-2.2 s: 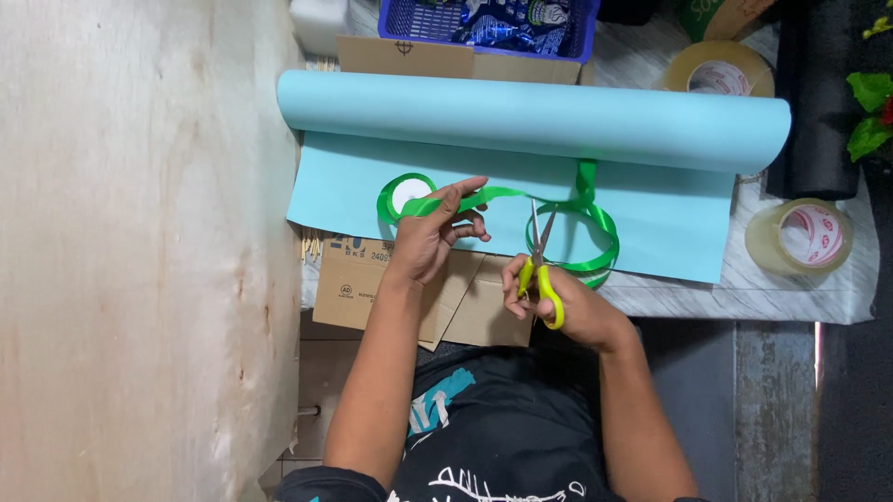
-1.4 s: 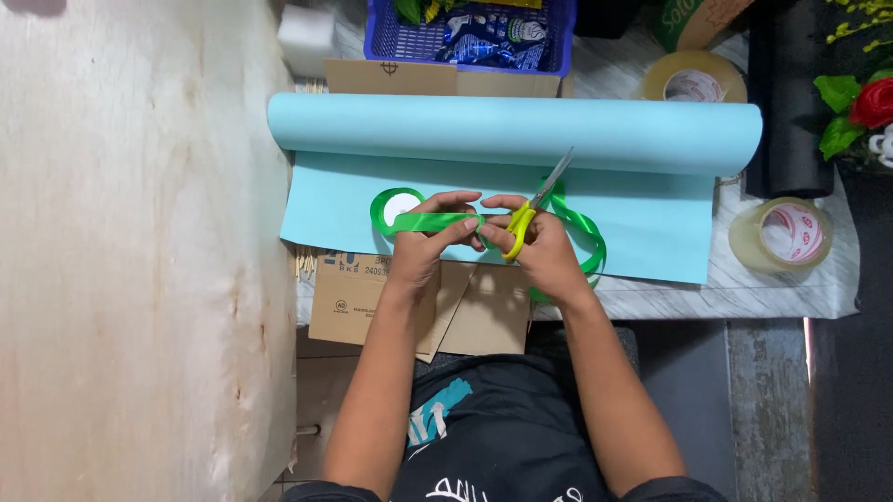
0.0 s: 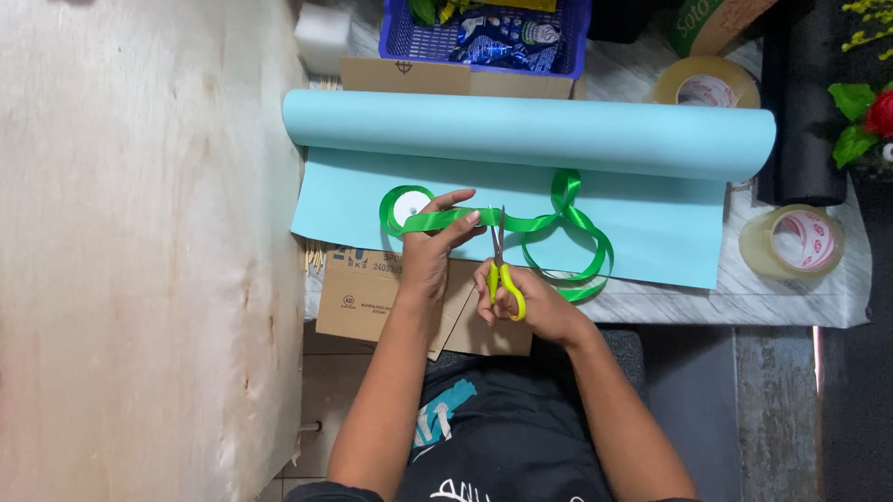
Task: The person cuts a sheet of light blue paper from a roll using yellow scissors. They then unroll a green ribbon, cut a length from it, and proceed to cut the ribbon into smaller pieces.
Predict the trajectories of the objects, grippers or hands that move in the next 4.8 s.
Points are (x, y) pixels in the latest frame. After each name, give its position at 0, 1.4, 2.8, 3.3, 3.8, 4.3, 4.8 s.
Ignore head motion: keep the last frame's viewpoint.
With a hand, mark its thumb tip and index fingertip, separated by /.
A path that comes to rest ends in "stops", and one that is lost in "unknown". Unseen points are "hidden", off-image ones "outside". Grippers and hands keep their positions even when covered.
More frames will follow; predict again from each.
yellow-handled scissors: (500, 265) (505, 272) (504, 273) (509, 277) (509, 278) (508, 274) (518, 275)
length of green satin ribbon: (555, 216) (544, 229) stops
left hand: (478, 214)/(467, 194) (491, 227)/(493, 232) (499, 249)/(499, 252) (502, 248)/(499, 253) (504, 244)/(498, 251) (503, 241)/(497, 247) (510, 253)/(505, 259)
right hand: (493, 293)/(476, 294) (521, 322)/(477, 299) (532, 317)/(492, 321) (538, 334)/(488, 313) (530, 343)/(492, 306) (528, 336)/(491, 307) (553, 326)/(497, 313)

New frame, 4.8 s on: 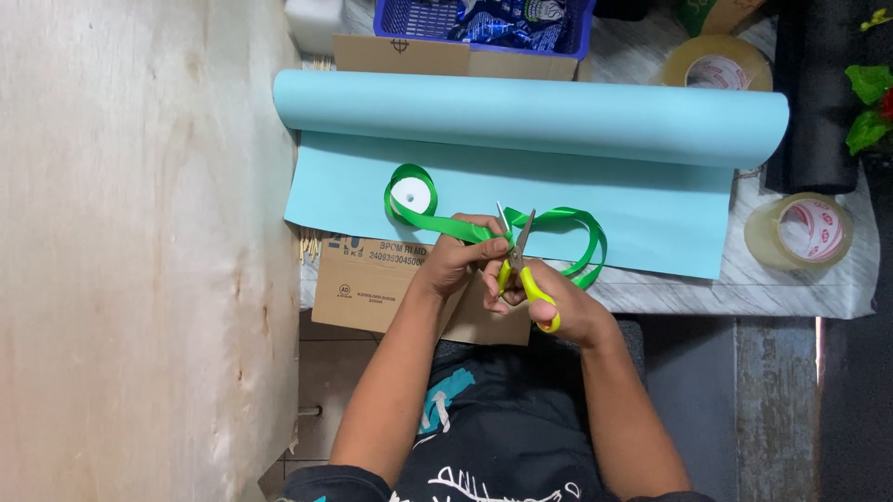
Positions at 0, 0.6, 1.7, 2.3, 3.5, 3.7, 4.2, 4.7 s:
left hand: (509, 241)/(503, 248) (492, 229)/(492, 232) (508, 247)/(494, 254) (515, 250)/(499, 257) (509, 245)/(496, 255) (513, 248)/(498, 258) (507, 247)/(493, 251) (512, 254)/(498, 260)
right hand: (551, 319)/(494, 303) (506, 319)/(489, 304) (532, 342)/(488, 312) (559, 343)/(485, 312) (553, 341)/(487, 316) (552, 344)/(489, 311) (530, 351)/(492, 317) (554, 335)/(495, 320)

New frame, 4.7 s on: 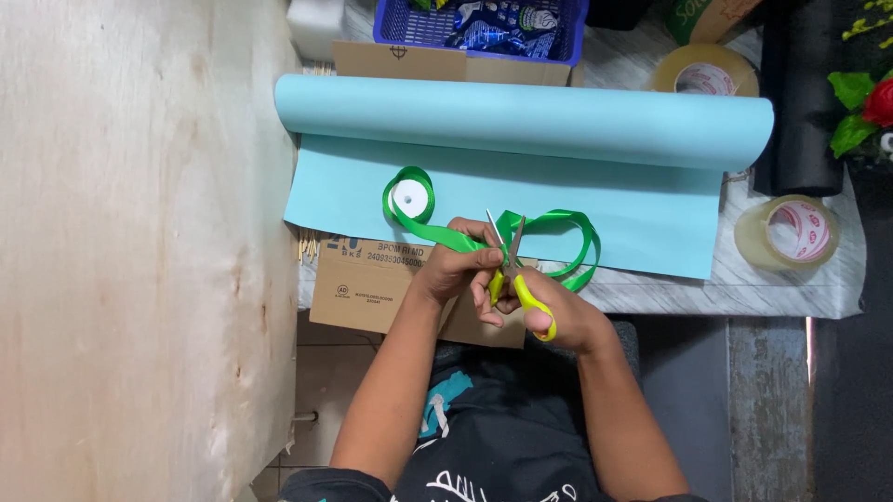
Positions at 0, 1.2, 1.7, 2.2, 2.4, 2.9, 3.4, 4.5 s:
yellow-handled scissors: (509, 272) (506, 269) (505, 271) (510, 271) (511, 272) (507, 275) (506, 272) (535, 261)
left hand: (507, 254)/(494, 260) (501, 251)/(488, 254) (493, 241)/(481, 244) (504, 252)/(491, 256) (504, 253)/(493, 255) (500, 258)/(487, 257) (503, 258)/(489, 257) (509, 248)/(496, 249)
right hand: (547, 328)/(491, 317) (542, 329)/(491, 319) (568, 316)/(471, 325) (550, 342)/(490, 324) (540, 341)/(498, 319) (562, 339)/(482, 320) (567, 337)/(481, 317) (586, 324)/(522, 307)

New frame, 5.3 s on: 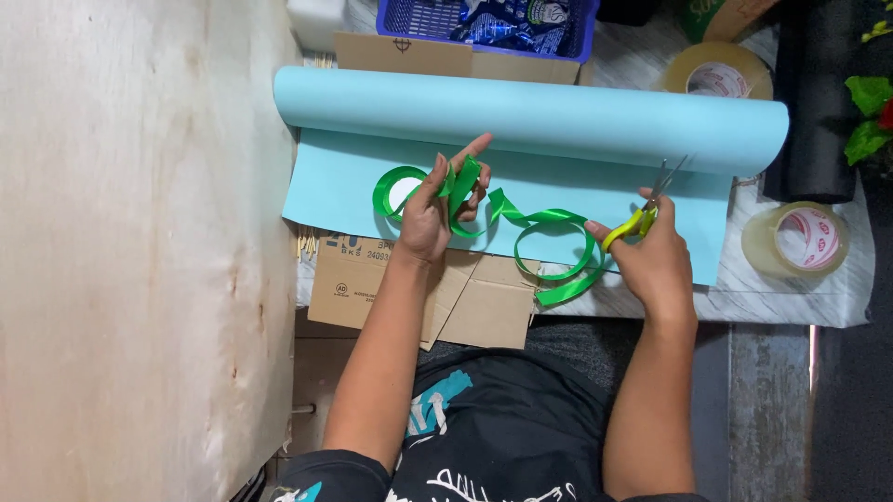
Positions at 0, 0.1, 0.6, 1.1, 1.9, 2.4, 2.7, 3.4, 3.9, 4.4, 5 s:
yellow-handled scissors: (646, 211) (638, 207) (527, 202) (550, 204) (570, 201) (731, 229) (740, 253) (712, 257) stops
length of green satin ribbon: (527, 219) (528, 218) (492, 209) (491, 215) (507, 212) (500, 236) (488, 220) (496, 234) (505, 231) (502, 180) (525, 204)
left hand: (440, 154)/(487, 138) (438, 152)/(482, 131) (413, 163)/(464, 104) (462, 145)/(485, 114) (494, 187)/(499, 161) (383, 140)/(405, 127) (336, 106)/(358, 87) (437, 117)/(463, 116) (449, 125)/(471, 132) (339, 93)/(359, 76) (507, 169)/(520, 198)
right hand: (584, 225)/(644, 199) (580, 222)/(622, 200) (470, 215)/(500, 175) (496, 207)/(512, 188) (515, 200)/(532, 183) (679, 238)/(721, 240) (704, 254)/(769, 259) (680, 255)/(694, 246) (682, 237)/(694, 219) (544, 213)/(530, 227) (524, 207)/(520, 236)

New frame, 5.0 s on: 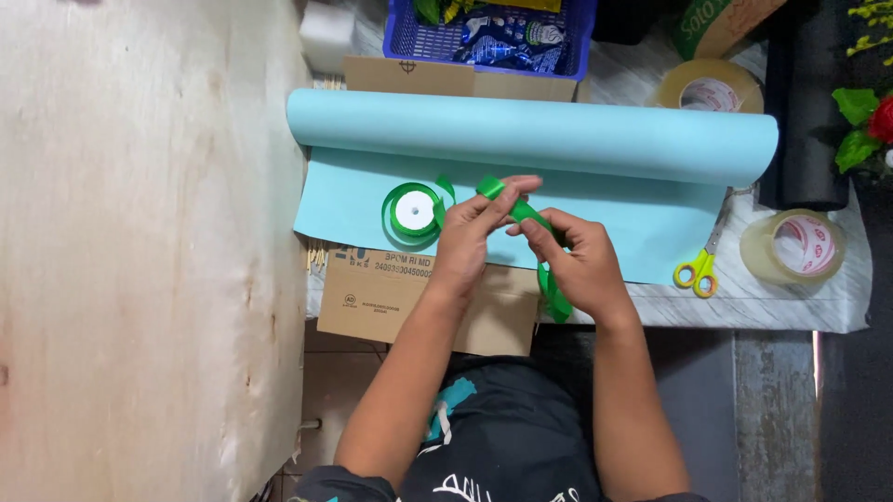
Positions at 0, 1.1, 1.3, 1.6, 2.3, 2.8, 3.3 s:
length of green satin ribbon: (527, 215) (501, 205) (501, 200) (518, 189) (542, 196) (538, 186) (532, 189)
left hand: (510, 182)/(523, 210) (480, 168)/(494, 156) (439, 152)/(454, 142) (375, 154)/(399, 154) (520, 199)/(517, 211) (513, 180)/(504, 198) (501, 187)/(489, 212)
right hand: (527, 218)/(523, 246) (511, 211)/(489, 185) (533, 211)/(516, 233) (618, 192)/(606, 211) (578, 187)/(575, 191) (590, 187)/(608, 154) (582, 177)/(575, 180)

